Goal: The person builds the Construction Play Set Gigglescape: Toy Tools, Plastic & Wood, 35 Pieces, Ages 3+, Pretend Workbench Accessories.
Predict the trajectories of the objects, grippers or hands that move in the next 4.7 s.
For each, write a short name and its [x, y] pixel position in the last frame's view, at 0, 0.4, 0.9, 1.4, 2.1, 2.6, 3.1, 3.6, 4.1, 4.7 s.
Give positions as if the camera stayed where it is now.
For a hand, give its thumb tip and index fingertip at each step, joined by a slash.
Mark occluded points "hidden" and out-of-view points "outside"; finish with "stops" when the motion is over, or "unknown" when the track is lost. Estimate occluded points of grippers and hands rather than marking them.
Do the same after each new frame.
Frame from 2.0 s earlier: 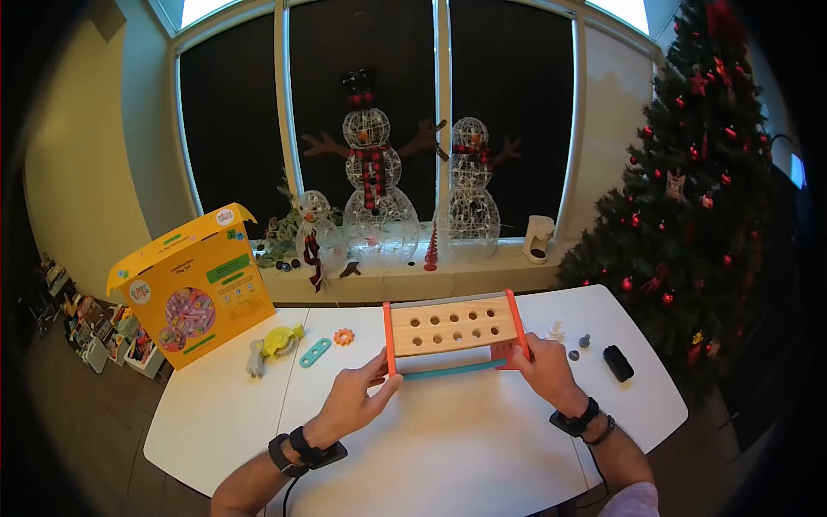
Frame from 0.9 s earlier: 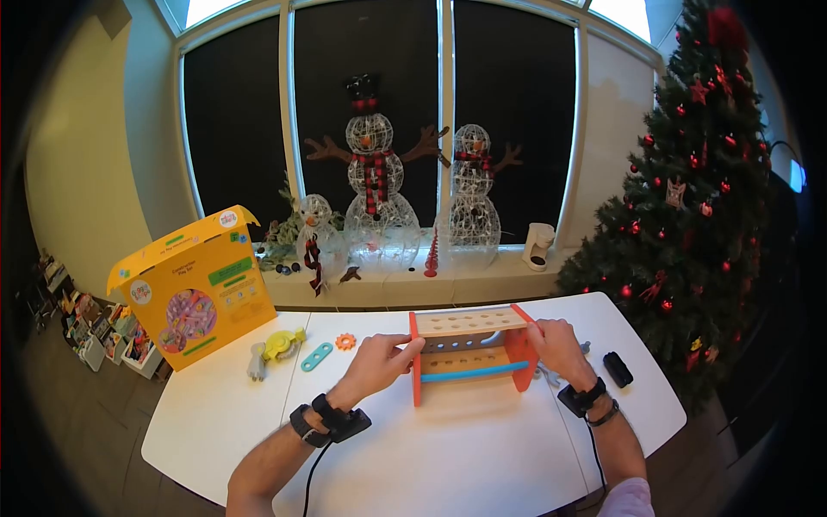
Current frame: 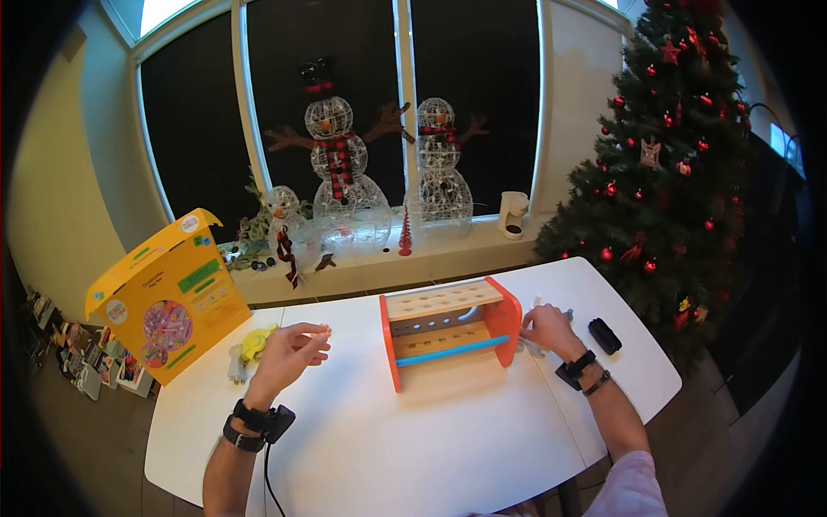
gray toy wrench: [531, 346] [535, 346] [571, 323] [594, 287] [545, 296] [546, 306] [547, 317] [548, 328] [454, 407] [409, 400]
left hand: [325, 333]/[327, 329] [265, 322]/[265, 318] [243, 343]/[240, 343] [267, 342]/[263, 343] [279, 344]/[275, 345] [278, 346]/[273, 347] [282, 346]/[278, 348] [285, 347]/[281, 348] [305, 356]/[300, 354] [317, 367]/[312, 365]
right hand: [521, 331]/[527, 327] [518, 332]/[528, 322] [572, 330]/[582, 317] [599, 295]/[603, 292] [540, 304]/[539, 304] [514, 309]/[515, 299] [520, 317]/[519, 314] [551, 341]/[555, 338] [466, 412]/[462, 400] [420, 407]/[418, 395]

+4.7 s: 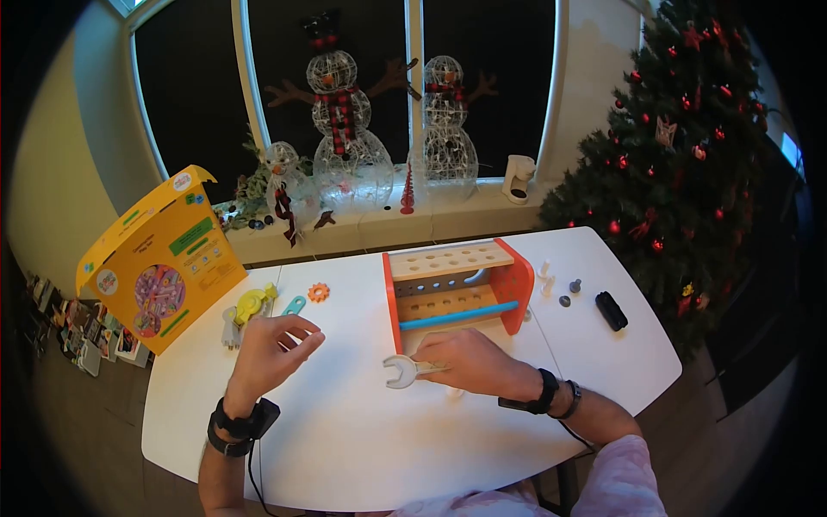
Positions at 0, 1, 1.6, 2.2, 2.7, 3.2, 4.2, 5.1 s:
gray toy wrench: [413, 370] [429, 356] [416, 361] [457, 347] [473, 352] [457, 379] [411, 334] [404, 328]
white toy nut: hidden [397, 360] [401, 353] [448, 309] [460, 322] [439, 352] hidden hidden
white toy bolt: [455, 396] [455, 396] hidden hidden [452, 388] [402, 387] [380, 308] [379, 302]
left hand: [315, 332]/[309, 330] [378, 356]/[391, 361] [386, 346]/[398, 353] [418, 374]/[416, 363] [452, 396]/[450, 379] [402, 394]/[404, 380] [379, 314]/[372, 299] [377, 307]/[381, 295]
right hand: [424, 377]/[422, 364] [451, 367]/[446, 346] [434, 381]/[425, 361] [466, 355]/[445, 348] [484, 367]/[467, 354] [469, 391]/[455, 378] [415, 339]/[404, 333] [410, 336]/[399, 329]

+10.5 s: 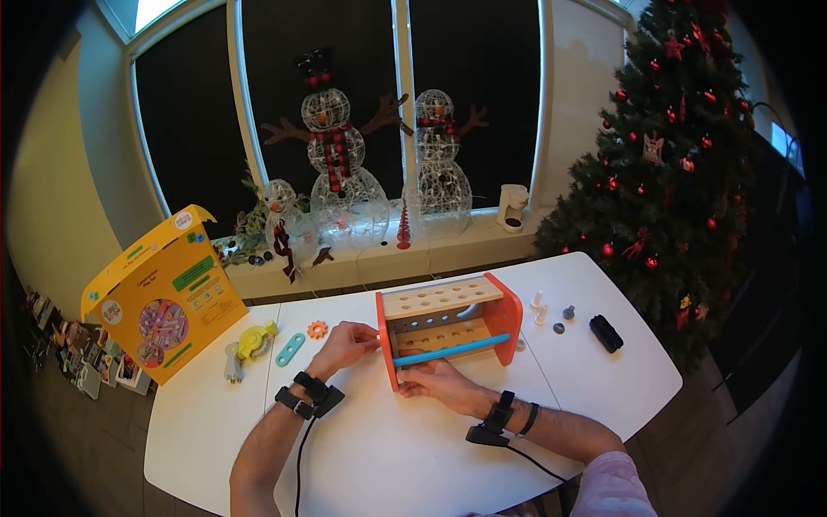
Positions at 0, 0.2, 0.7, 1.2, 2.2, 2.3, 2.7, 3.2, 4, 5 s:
wooden toy toolbox with red ends: [447, 327] [447, 327] [447, 327] [447, 327] [447, 327] [447, 327] [446, 330] [424, 338] [417, 339] [417, 339]
gray toy wrench: [398, 370] [399, 371] [399, 370] [399, 371] [457, 389] [482, 369] [540, 314] [512, 334] [412, 410] [399, 375]
left hand: [379, 343]/[379, 335] [378, 340]/[377, 332] [378, 337]/[379, 336] [377, 340]/[377, 336] [357, 327]/[355, 317] [358, 323]/[355, 316] [391, 342]/[388, 305] [367, 356]/[365, 320] [429, 433]/[439, 413] [370, 395]/[382, 373]
right hand: [401, 369]/[394, 371] [401, 371]/[394, 372] [401, 370]/[395, 375] [401, 369]/[394, 374] [478, 414]/[465, 406] [497, 401]/[483, 389] [535, 343]/[531, 329] [511, 361]/[502, 344] [459, 424]/[436, 406] [555, 324]/[559, 316]

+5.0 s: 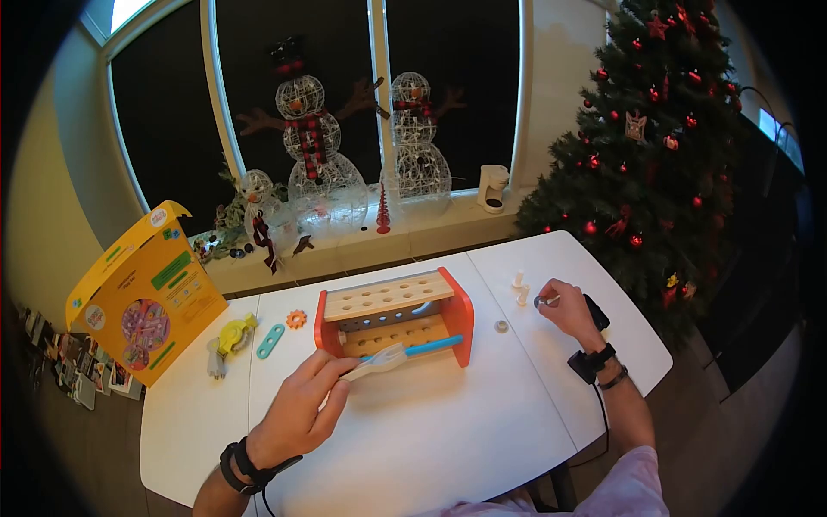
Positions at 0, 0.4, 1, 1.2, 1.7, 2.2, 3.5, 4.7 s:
gray toy wrench: [375, 363] [385, 366] [391, 370] [393, 371] [397, 375] [404, 392] [406, 377] [421, 336]
dark gray toy nut: [539, 302] [472, 337] [421, 362] [423, 365] [422, 367] [430, 369] [407, 346] hidden
dark gray toy bolt: [553, 293] [553, 293] [553, 293] [553, 293] [553, 293] [553, 293] [549, 290] [428, 239]
left hand: [345, 385]/[356, 361] [353, 387]/[366, 358] [354, 389]/[368, 361] [356, 392]/[373, 362] [367, 400]/[383, 366] [391, 420]/[401, 389] [402, 390]/[418, 380] [415, 330]/[426, 327]
right hand: [539, 304]/[542, 296] [481, 342]/[468, 318] [439, 360]/[426, 346] [443, 358]/[433, 345] [443, 366]/[439, 353] [442, 370]/[437, 359] [551, 291]/[546, 285] [430, 242]/[428, 230]

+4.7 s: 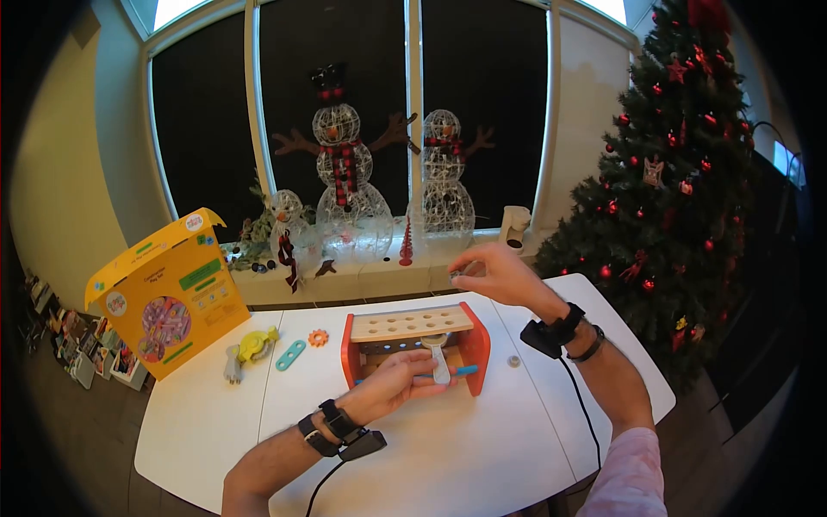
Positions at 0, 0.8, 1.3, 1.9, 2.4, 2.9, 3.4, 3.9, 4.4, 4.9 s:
dark gray toy bolt: [456, 274] [425, 310] [425, 311] [426, 314] [426, 314] [425, 314] hidden hidden hidden hidden
left hand: [435, 357]/[445, 355] [430, 343]/[441, 342] stops
right hand: [457, 277]/[455, 267] [430, 306]/[423, 300] [429, 306]/[422, 299] [417, 308]/[432, 304] [414, 302]/[435, 302] [414, 306]/[436, 306] [411, 309]/[436, 307] [412, 309]/[438, 310] [413, 312]/[440, 312] [416, 313]/[432, 311]

